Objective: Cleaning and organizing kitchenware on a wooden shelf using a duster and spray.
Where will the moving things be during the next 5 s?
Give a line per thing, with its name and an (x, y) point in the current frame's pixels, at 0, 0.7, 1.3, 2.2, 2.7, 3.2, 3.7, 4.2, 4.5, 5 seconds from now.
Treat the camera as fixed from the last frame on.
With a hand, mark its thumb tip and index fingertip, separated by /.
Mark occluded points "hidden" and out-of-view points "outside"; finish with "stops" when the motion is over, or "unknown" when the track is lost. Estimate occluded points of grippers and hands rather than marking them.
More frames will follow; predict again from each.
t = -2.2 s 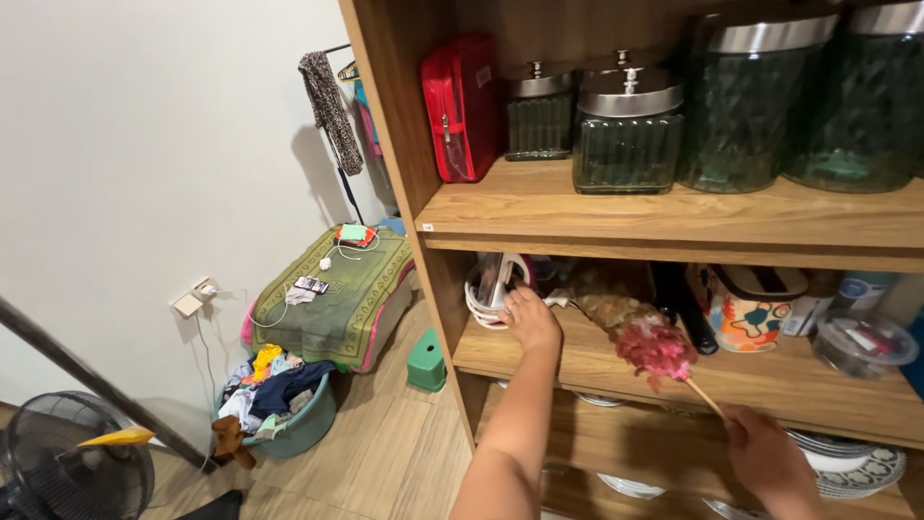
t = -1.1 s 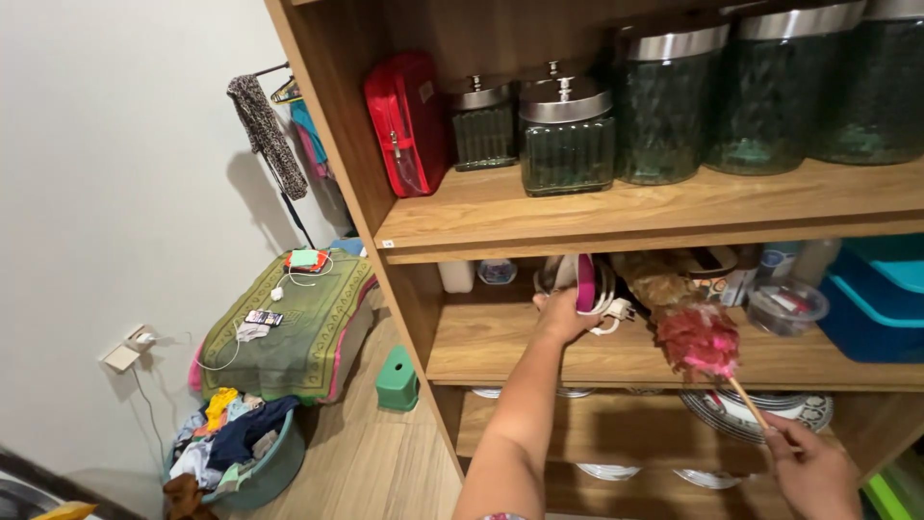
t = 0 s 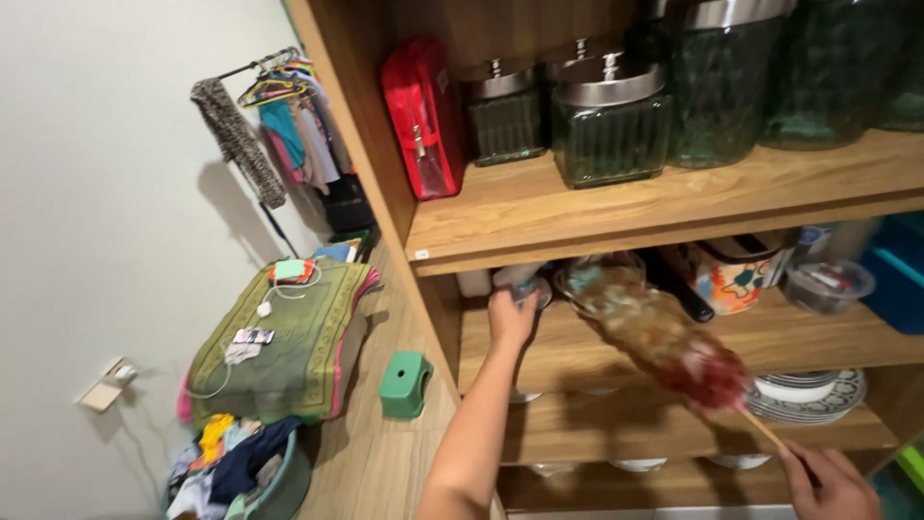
feather duster: (681, 355) (545, 392) (555, 390) (582, 354) (680, 352) (678, 348) (676, 343) (636, 307) (521, 313) (487, 357)
clear spray bottle with blue trigger: (524, 285) (437, 414) (440, 383) (690, 412) (788, 437) (787, 440) (787, 443) (748, 409) (631, 380) (547, 419)
white plastic jug: (474, 283) (474, 283) (474, 283) (474, 283) (473, 281) (472, 279) (473, 297) (514, 368) (579, 465) (561, 509)
left hand: (533, 292)/(515, 281) (451, 393)/(431, 376) (450, 363)/(439, 353) (614, 390)/(590, 374) (495, 229)/(477, 210) (490, 290)/(453, 281) (499, 302)/(447, 296) (518, 380)/(479, 338) (579, 479)/(567, 409) outside/(537, 422)
right hand: (786, 454)/(790, 438) (655, 397)/(633, 388) (658, 386)/(639, 379) (694, 444)/(680, 408) (803, 458)/(804, 430) unknown

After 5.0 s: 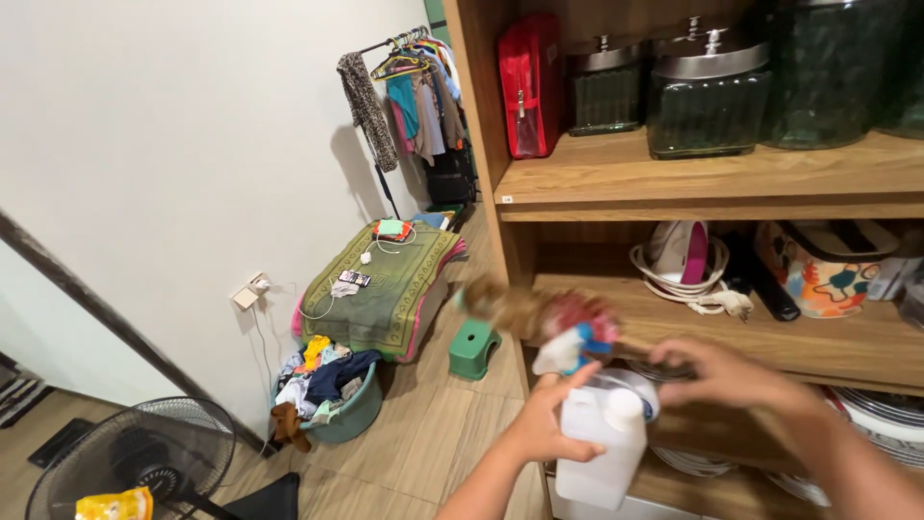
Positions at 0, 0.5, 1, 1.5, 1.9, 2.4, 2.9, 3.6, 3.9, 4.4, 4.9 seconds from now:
feather duster: (556, 313) (611, 268) (621, 338) (531, 278) (572, 239) (604, 262) (619, 362) (717, 322) stops
clear spray bottle with blue trigger: (603, 373) (472, 362) (385, 360) (388, 357) (377, 362) (417, 351) (443, 341) (588, 324) (598, 331) (726, 344) (744, 356)
white plastic jug: (602, 445) (514, 431) (442, 413) (455, 404) (436, 412) (480, 409) (501, 407) (619, 427) (619, 435) (574, 330) (572, 298)
left hand: (594, 454)/(594, 368) (516, 436)/(488, 360) (448, 402)/(406, 349) (453, 387)/(407, 342) (443, 395)/(398, 350) (480, 394)/(442, 341) (504, 396)/(468, 335) (606, 411)/(599, 337) (609, 402)/(604, 344) (576, 279)/(553, 279) (576, 244)/(537, 244)
right hand: (672, 397)/(658, 360) (681, 309)/(664, 299) (743, 343)/(733, 340) (517, 324)/(518, 330) (591, 268)/(585, 256) (644, 315)/(646, 315) (742, 393)/(727, 385) (643, 402)/(627, 345) (651, 397)/(639, 366) (760, 364)/(741, 354) (779, 377)/(758, 370)

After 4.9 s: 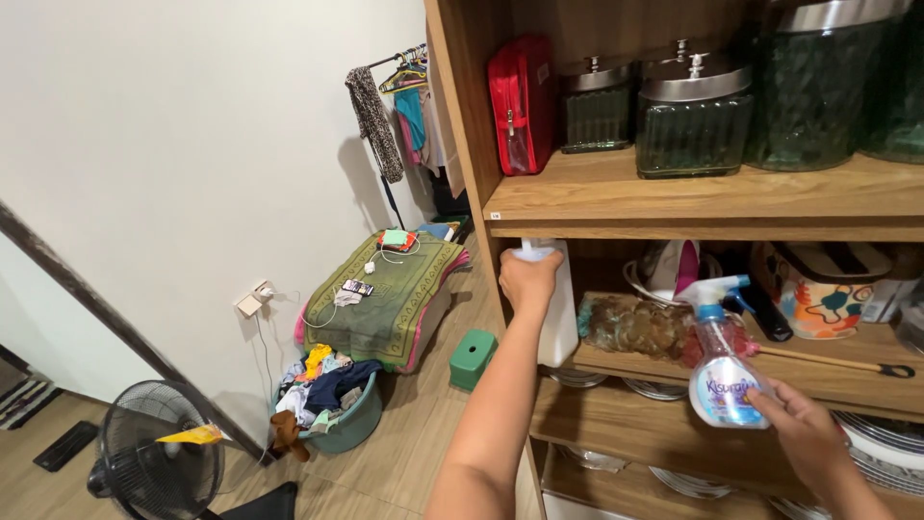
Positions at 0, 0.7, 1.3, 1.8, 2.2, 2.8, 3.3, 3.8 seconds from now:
feather duster: (679, 332) (679, 332) (679, 332) (729, 336) (723, 375) (717, 372) (726, 377) (738, 385)
clear spray bottle with blue trigger: (722, 370) (686, 370) (609, 329) (558, 289) (558, 265) (561, 257) (570, 259) (570, 259)
white plastic jug: (552, 306) (540, 279) (532, 272) (532, 272) (535, 252) (537, 245) (548, 244) (548, 244)
left hand: (558, 254)/(522, 254) (566, 305)/(509, 285) (613, 365)/(599, 338) (566, 310)/(538, 293) (569, 277)/(541, 269) (577, 261)/(548, 260) (580, 287)/(537, 286) (585, 324)/(541, 325)
right hand: (756, 391)/(737, 384) (713, 399)/(706, 377) (676, 369)/(688, 333) (870, 370)/(885, 381) (874, 368)/(877, 379) (881, 385)/(877, 380) (883, 380)/(891, 389) (894, 381)/(899, 393)

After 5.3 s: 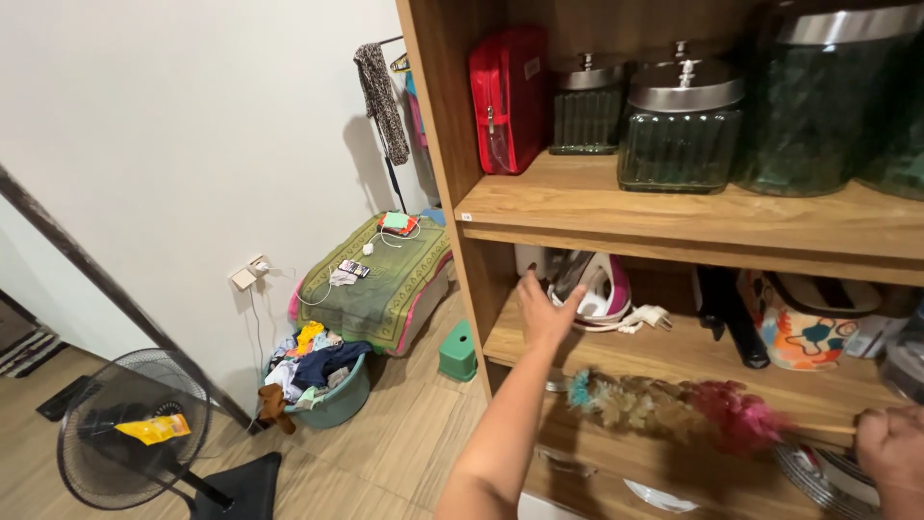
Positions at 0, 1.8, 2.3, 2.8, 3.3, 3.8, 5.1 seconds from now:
feather duster: (700, 412) hidden (691, 402) (697, 410) (707, 419) (706, 420) outside
white and magenta clothes iron with cord: (593, 287) (644, 276) (628, 274) (599, 274) stops
left hand: (582, 288)/(541, 271) (550, 276)/(527, 276) (641, 285)/(614, 292) (630, 274)/(623, 275) (687, 301)/(664, 289) (675, 323)/(660, 301) (554, 338)/(543, 317)

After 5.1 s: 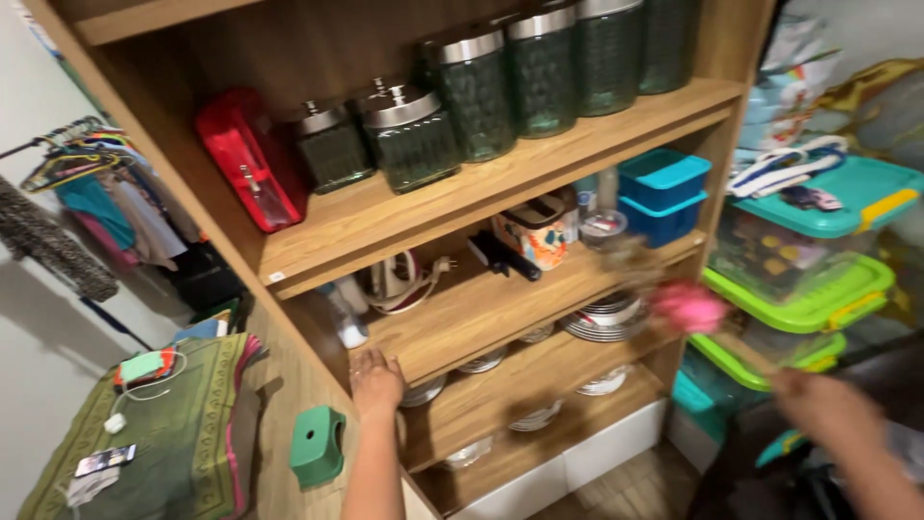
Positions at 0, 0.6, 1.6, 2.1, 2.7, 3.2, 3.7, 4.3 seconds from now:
feather duster: (670, 295) (574, 340) (687, 169) (689, 148) (643, 153) (650, 156) (702, 169) (669, 188)
left hand: (395, 357)/(374, 347) (462, 358)/(434, 334) (465, 368)/(430, 333) (462, 372)/(427, 335) (458, 381)/(424, 340) (456, 379)/(424, 336) stops
right hand: (771, 376)/(781, 379) (692, 387)/(695, 388) (782, 205)/(779, 196) (746, 217)/(747, 219) (690, 190)/(693, 192) (718, 191)/(721, 199) (793, 224)/(796, 222) (767, 260)/(775, 255)

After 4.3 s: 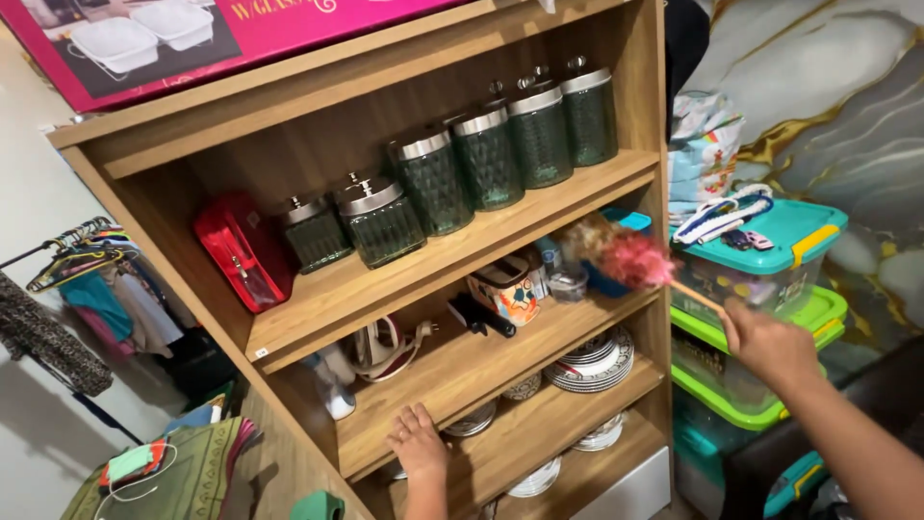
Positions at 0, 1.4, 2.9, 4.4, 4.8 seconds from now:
feather duster: (627, 257) (436, 456) (611, 236) (281, 316) (387, 373)
left hand: (446, 447)/(414, 405) (361, 458)/(345, 439) (336, 342)/(312, 328) (271, 442)/(292, 418) (277, 463)/(282, 456)
right hand: (723, 321)/(731, 315) (536, 425)/(534, 422) (739, 290)/(746, 295) (411, 303)/(400, 290) (511, 357)/(498, 350)

